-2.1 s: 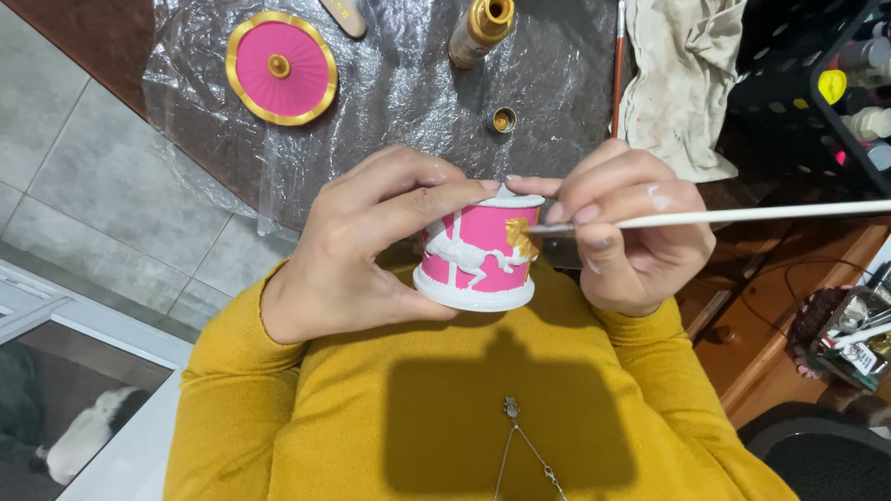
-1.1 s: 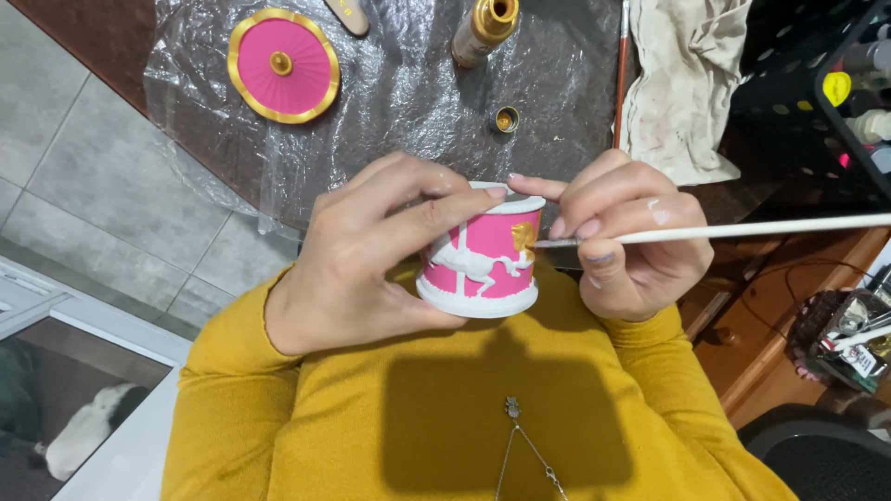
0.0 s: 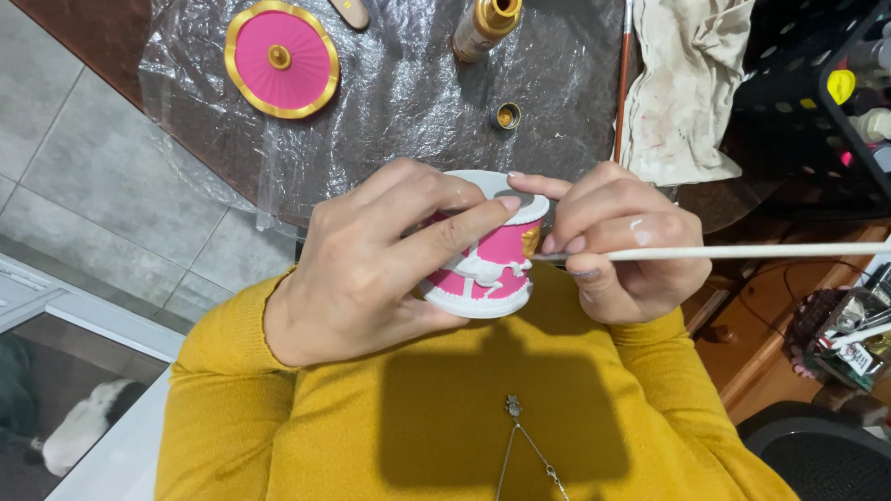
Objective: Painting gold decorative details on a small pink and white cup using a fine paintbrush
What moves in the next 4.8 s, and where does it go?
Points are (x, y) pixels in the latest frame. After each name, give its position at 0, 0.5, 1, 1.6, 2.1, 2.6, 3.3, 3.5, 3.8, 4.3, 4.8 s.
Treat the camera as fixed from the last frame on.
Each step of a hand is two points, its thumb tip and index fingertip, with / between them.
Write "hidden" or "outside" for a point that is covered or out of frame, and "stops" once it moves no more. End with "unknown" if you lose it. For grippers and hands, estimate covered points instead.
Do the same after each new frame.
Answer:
pink and white carousel cup: (483, 248) (483, 247) (416, 205) (436, 209) (472, 230) (476, 243) (477, 243) (477, 243) (478, 240) (477, 234) (482, 222)
white-handled fine paintbrush: (713, 252) (713, 252) (680, 133) (569, 130) (726, 216) (709, 240) (703, 247) (703, 247) (704, 249) (710, 312) (642, 377)
left hand: (513, 289)/(508, 206) (511, 292)/(509, 206) (425, 276)/(395, 153) (451, 260)/(422, 155) (501, 281)/(472, 173) (504, 290)/(497, 193) (508, 291)/(502, 201) (511, 289)/(503, 205) (509, 291)/(505, 203) (502, 296)/(505, 202) (478, 251)/(515, 218)
right hand: (585, 263)/(577, 255) (585, 265)/(577, 257) (578, 136)/(578, 131) (528, 118)/(529, 118) (640, 244)/(631, 246) (600, 258)/(579, 258) (590, 261)/(569, 264) (595, 261)/(572, 264) (588, 261)/(569, 264) (606, 292)/(599, 287) (578, 318)/(569, 309)

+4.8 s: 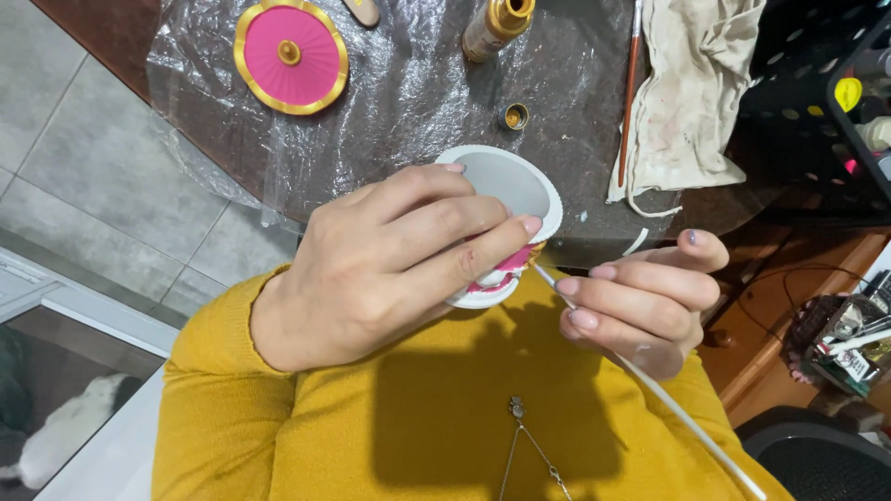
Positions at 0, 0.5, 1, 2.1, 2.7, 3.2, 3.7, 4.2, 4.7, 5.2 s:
white-handled fine paintbrush: (647, 381) (650, 381) (662, 369) (666, 353) (652, 363) (673, 353) (677, 344) (673, 363) (758, 305) (699, 334)
left hand: (490, 254)/(527, 222) (491, 249)/(526, 227) (493, 259)/(525, 223) (506, 301)/(502, 195) (505, 304)/(503, 203) (501, 306)/(500, 206) (501, 306)/(500, 205) (497, 302)/(498, 207) (495, 270)/(473, 217) (497, 290)/(479, 254)
right hand: (584, 322)/(576, 312) (582, 317)/(572, 310) (583, 308)/(581, 303) (598, 304)/(604, 293) (591, 315)/(591, 301) (598, 300)/(602, 290) (599, 296)/(603, 287) (586, 300)/(590, 303) (700, 305)/(696, 292) (617, 302)/(635, 293)

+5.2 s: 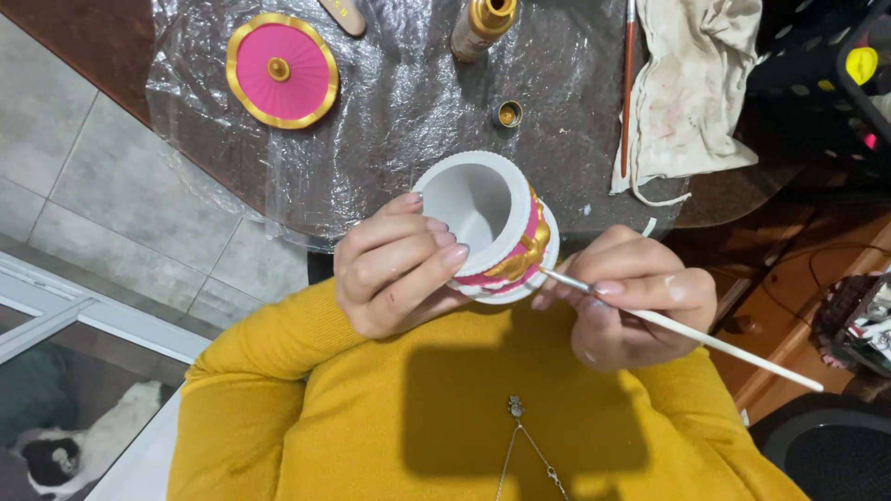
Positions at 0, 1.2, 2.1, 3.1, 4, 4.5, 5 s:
pink and white carousel cup: (484, 227) (480, 224) (445, 211) (457, 225) stops
white-handled fine paintbrush: (678, 327) (708, 301) (574, 132) (669, 276) stops
left hand: (477, 289)/(455, 254) (474, 288)/(449, 248) (444, 282)/(395, 219) (460, 276)/(429, 240) stops
right hand: (595, 297)/(612, 287) (643, 250)/(658, 273) (521, 122)/(523, 119) (568, 256)/(564, 250) stops

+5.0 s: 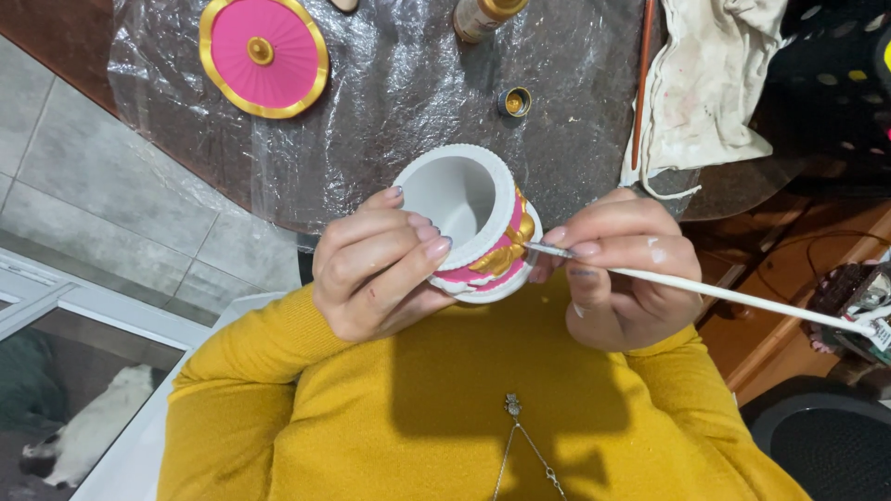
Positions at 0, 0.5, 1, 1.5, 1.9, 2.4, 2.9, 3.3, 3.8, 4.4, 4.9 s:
pink and white carousel cup: (465, 223) (463, 229) (463, 256) (464, 265) (464, 265) (464, 264) (462, 260) (463, 259) (468, 245) (463, 235) (463, 236)
white-handled fine paintbrush: (697, 287) (715, 301) (735, 358) (730, 409) (725, 404) (730, 402) (707, 398) (709, 391) (730, 260) (719, 360) (713, 337)
left hand: (459, 281)/(435, 244) (425, 284)/(427, 273) (420, 310)/(423, 321) (430, 330)/(446, 337) (437, 328)/(446, 335) (437, 323)/(444, 331) (424, 317)/(434, 327) (413, 315)/(429, 322) (414, 294)/(427, 303) (417, 283)/(436, 290) (423, 282)/(440, 289)
right hand: (585, 264)/(580, 252) (609, 287)/(598, 270) (640, 326)/(641, 315) (615, 353)/(616, 344) (596, 347)/(606, 338) (604, 344)/(614, 336) (593, 337)/(579, 323) (597, 334)/(588, 322) (631, 252)/(630, 259) (602, 316)/(605, 311) (593, 284)/(586, 293)

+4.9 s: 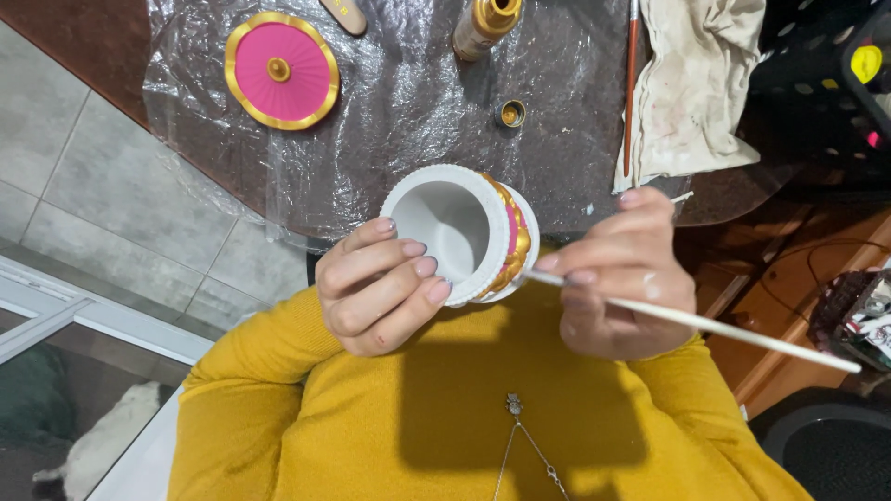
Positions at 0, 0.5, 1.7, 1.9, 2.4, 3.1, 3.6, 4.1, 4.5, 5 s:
white-handled fine paintbrush: (689, 320) (663, 368) (730, 327) (673, 170) (577, 137) (659, 246) (628, 246) (639, 251) (632, 255) (653, 245)
left hand: (421, 280)/(437, 286) (420, 280)/(435, 285) (458, 295)/(414, 238) (465, 271)/(390, 191) (463, 262)/(401, 185) (474, 264)/(425, 195) (483, 266)/(428, 202) (480, 267)/(429, 205) (485, 274)/(430, 207) (487, 277)/(433, 212)
right hand: (578, 277)/(572, 285) (559, 312)/(557, 308) (655, 283)/(660, 282) (585, 140)/(592, 148) (521, 118)/(530, 121) (577, 245)/(587, 239) (546, 240)/(552, 240) (556, 242)/(564, 239) (547, 252)/(554, 249) (562, 234)/(566, 233)

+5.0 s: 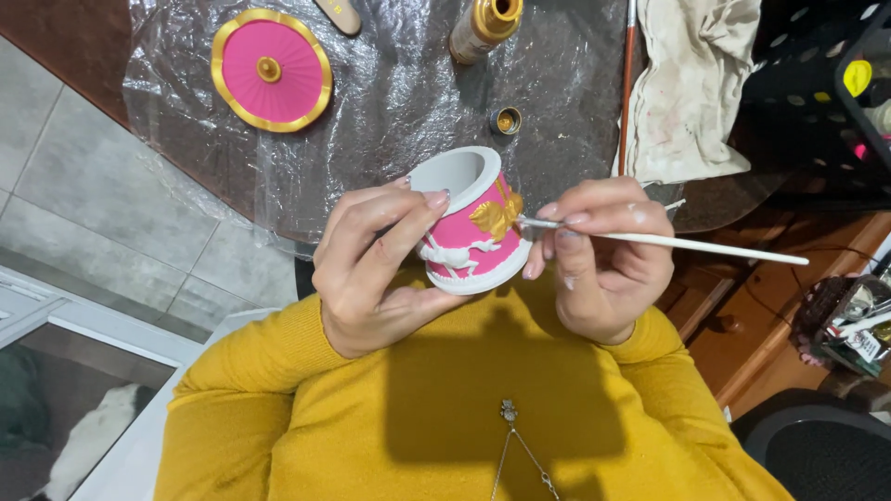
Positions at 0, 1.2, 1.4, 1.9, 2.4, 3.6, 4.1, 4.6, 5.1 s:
pink and white carousel cup: (466, 221) (469, 221) (468, 221) (469, 221) (464, 215) (446, 213) (448, 215) (471, 218) (492, 213)
white-handled fine paintbrush: (661, 241) (642, 304) (649, 293) (652, 295) (654, 300) (645, 281) (649, 278) (728, 260) (618, 218)
left hand: (490, 271)/(438, 203) (493, 280)/(433, 204) (498, 276)/(437, 205) (490, 278)/(439, 212) (479, 273)/(445, 215) (480, 263)/(456, 219) (478, 270)/(452, 217) (480, 283)/(422, 183) (477, 288)/(457, 130)
right hand: (570, 228)/(573, 228) (556, 269)/(559, 267) (561, 255)/(567, 255) (559, 265)/(561, 267) (562, 269)/(562, 269) (553, 254)/(555, 252) (556, 252)/(561, 247) (683, 215)/(686, 203) (514, 301)/(609, 157)

